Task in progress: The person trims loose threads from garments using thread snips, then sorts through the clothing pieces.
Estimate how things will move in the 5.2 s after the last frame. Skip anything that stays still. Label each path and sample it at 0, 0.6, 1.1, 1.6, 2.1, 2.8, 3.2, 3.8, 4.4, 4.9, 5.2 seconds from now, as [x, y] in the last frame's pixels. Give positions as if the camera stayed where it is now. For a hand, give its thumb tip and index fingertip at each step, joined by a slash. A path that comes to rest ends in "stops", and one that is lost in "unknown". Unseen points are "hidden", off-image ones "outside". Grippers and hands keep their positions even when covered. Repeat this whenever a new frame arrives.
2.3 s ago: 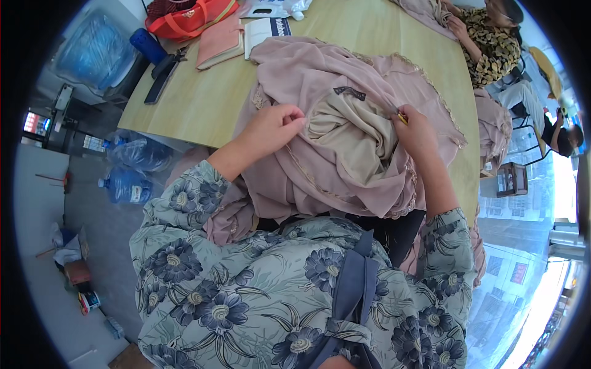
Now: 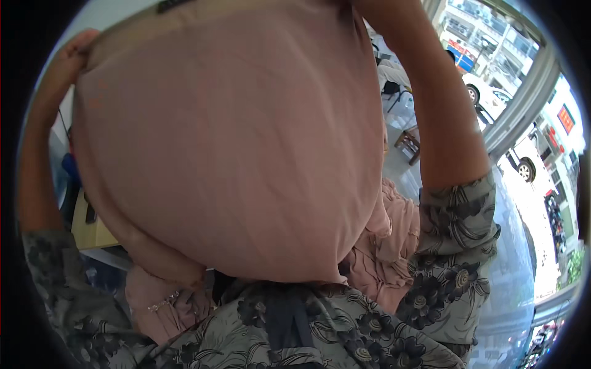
pink garment with beige lining: [231, 143] [245, 208] [252, 225] [250, 222] [254, 224] [254, 225] [255, 227] [252, 221] stops
thread snips: hidden [287, 130] [292, 143] [276, 143] [273, 157] [270, 160] [269, 164] [277, 149] [269, 147] [267, 147] [264, 148]
right hand: outside [290, 144]/[288, 141] [289, 150]/[290, 146] [273, 147]/[277, 132] [276, 159]/[275, 153] [274, 162]/[272, 157] [273, 168]/[272, 159] [273, 154]/[274, 146] [270, 150]/[270, 146] stops

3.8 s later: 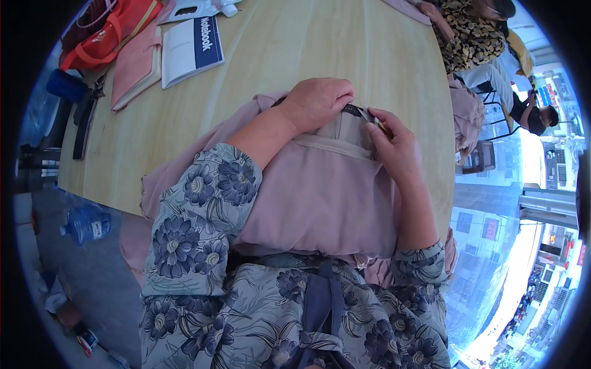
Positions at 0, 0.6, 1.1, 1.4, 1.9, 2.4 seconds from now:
thread snips: [377, 123] [369, 113] [366, 113] [363, 114] [365, 121] [366, 118]
left hand: [348, 97]/[347, 96] [353, 98]/[353, 95] [352, 95]/[350, 96] [356, 96]/[353, 97] [339, 76]/[336, 80] [333, 101]/[329, 100]

